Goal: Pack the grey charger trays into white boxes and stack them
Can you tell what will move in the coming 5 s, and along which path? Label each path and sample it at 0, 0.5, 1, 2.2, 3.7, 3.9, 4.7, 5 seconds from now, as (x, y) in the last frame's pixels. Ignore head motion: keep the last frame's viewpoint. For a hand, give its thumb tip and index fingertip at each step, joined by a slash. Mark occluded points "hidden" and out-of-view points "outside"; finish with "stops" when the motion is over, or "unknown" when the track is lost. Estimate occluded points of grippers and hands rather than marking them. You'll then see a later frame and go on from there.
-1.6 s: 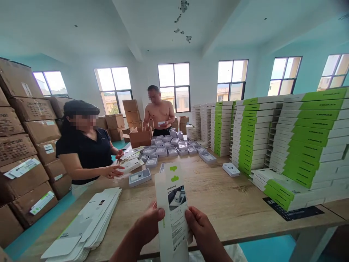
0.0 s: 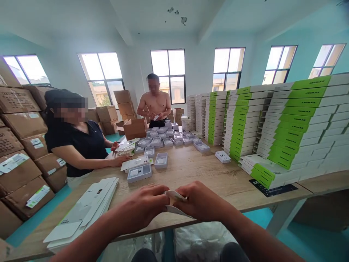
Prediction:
white and green retail box: (174, 202) (170, 195) (171, 195) (165, 194) (171, 181) (152, 172) (158, 170) (158, 169)
small white leaflet: (222, 155) (222, 155) (222, 155) (222, 155) (222, 155) (222, 155) (219, 155) (207, 147)
left hand: (164, 206)/(171, 211) (163, 202)/(178, 186) (164, 203)/(167, 196) (158, 206)/(159, 197) (165, 175)/(169, 168) (160, 172)/(159, 164) (162, 173)/(160, 168) (160, 173)/(159, 166)
right hand: (175, 198)/(179, 211) (181, 204)/(179, 191) (176, 189)/(179, 193) (170, 201)/(171, 190) (175, 169)/(174, 173) (178, 174)/(176, 174) (221, 156)/(221, 155) (210, 144)/(210, 147)

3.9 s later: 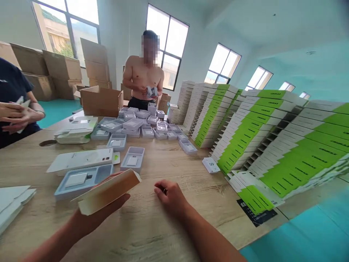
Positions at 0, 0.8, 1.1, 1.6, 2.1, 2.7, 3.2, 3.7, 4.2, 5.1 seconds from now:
white and green retail box: (108, 192) (117, 190) (116, 189) (118, 189) (92, 187) (130, 202) outside outside hidden hidden
grey charger tray: (133, 159) (133, 159) (133, 159) (133, 159) (136, 187) (167, 213) (147, 200) hidden hidden hidden
small white leaflet: (210, 164) (208, 164) (202, 156) hidden hidden hidden hidden hidden hidden hidden
left hand: (124, 191)/(126, 175) (128, 195)/(127, 181) (125, 194)/(126, 178) (122, 191)/(123, 177) (108, 189)/(107, 170) (124, 198)/(136, 182) outside/(155, 227) outside outside outside
right hand: (155, 189)/(151, 188) (211, 166)/(210, 164) (210, 154)/(206, 156) (146, 190)/(135, 180) (129, 205)/(124, 184) (174, 246)/(168, 205) outside/(190, 205) outside outside outside

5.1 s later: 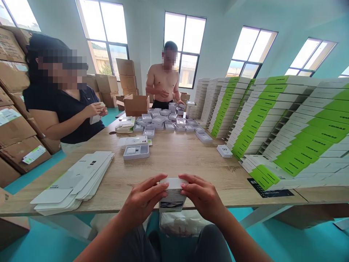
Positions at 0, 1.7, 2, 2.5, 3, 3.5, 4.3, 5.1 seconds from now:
white and green retail box: (173, 194) hidden (268, 164) stops
white and green retail box: (75, 176) hidden (131, 207) (146, 200) (151, 198) (172, 205) (181, 176) (187, 189)
right hand: (185, 192)/(180, 190) (178, 194)/(176, 188) (155, 176)/(148, 179) (174, 185)/(162, 189) (185, 185)/(171, 188) (185, 181)/(174, 190) (204, 172)/(181, 173) (192, 177)/(179, 177)

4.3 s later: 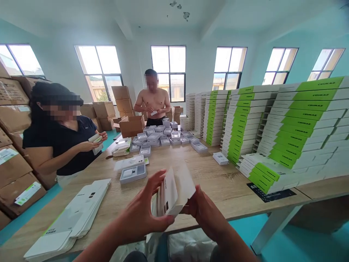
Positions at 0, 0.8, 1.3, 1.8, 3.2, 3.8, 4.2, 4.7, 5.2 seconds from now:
white and green retail box: (172, 194) (178, 206) (177, 214) (177, 215) (172, 210) (170, 207) (166, 202) (170, 202) (165, 179)
left hand: (169, 218)/(166, 173) (167, 220)/(184, 197) (170, 218)/(178, 205) (163, 217)/(179, 216) (165, 223)/(169, 211) (160, 220)/(158, 209) (157, 210)/(153, 195) (161, 197)/(157, 188) (162, 178)/(165, 169)
right hand: (192, 185)/(173, 189) (181, 192)/(171, 195) (176, 199)/(182, 217) (186, 205)/(189, 218) (182, 209)/(180, 207) (177, 210)/(178, 202) (178, 203)/(173, 193) (178, 192)/(181, 179) (177, 170)/(176, 178)

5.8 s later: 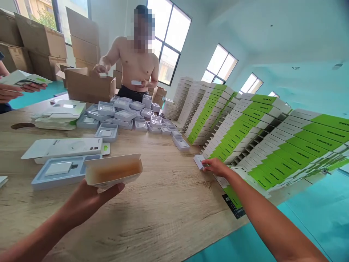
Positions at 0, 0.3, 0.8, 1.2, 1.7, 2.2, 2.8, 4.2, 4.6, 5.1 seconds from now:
white and green retail box: (113, 172) (119, 174) (121, 180) (101, 192) (92, 176) (127, 189) outside hidden hidden hidden
grey charger tray: (63, 171) (63, 171) (63, 171) (63, 171) (111, 200) (153, 226) (139, 234) hidden hidden hidden
small white leaflet: (200, 160) (200, 153) (127, 188) hidden hidden hidden hidden hidden hidden hidden
left hand: (123, 182)/(123, 170) (123, 181)/(122, 171) (120, 185)/(118, 170) (111, 191)/(104, 172) (104, 182)/(98, 163) (120, 188)/(122, 174) outside/(139, 226) outside outside outside
right hand: (200, 164)/(201, 163) (204, 152)/(202, 155) (145, 201)/(131, 191) (107, 185)/(101, 183) (125, 208)/(122, 204) (162, 235)/(169, 219) outside/(176, 201) outside outside outside

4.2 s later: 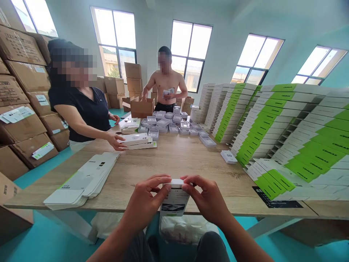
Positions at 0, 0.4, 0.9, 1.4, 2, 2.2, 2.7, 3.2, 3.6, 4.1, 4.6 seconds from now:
white and green retail box: (174, 196) (175, 195) (175, 193) (195, 208) (291, 172) (284, 170) (276, 167) (276, 166) (275, 168) (279, 166) (280, 169)
left hand: (170, 186)/(173, 180) (166, 190)/(173, 183) (164, 193)/(173, 186) (178, 214)/(184, 200) (195, 189)/(199, 180) (185, 176)/(186, 170) (179, 173)/(178, 171) (180, 173)/(179, 173) (180, 174)/(179, 177) stops
right hand: (184, 185)/(182, 187) (187, 195)/(182, 186) (188, 196)/(182, 190) (199, 229)/(203, 189) (292, 178)/(297, 172) (294, 186)/(285, 165) (293, 183)/(270, 176) (279, 181)/(269, 180) (284, 186)/(268, 179) (249, 191)/(245, 183) (281, 170)/(280, 163)

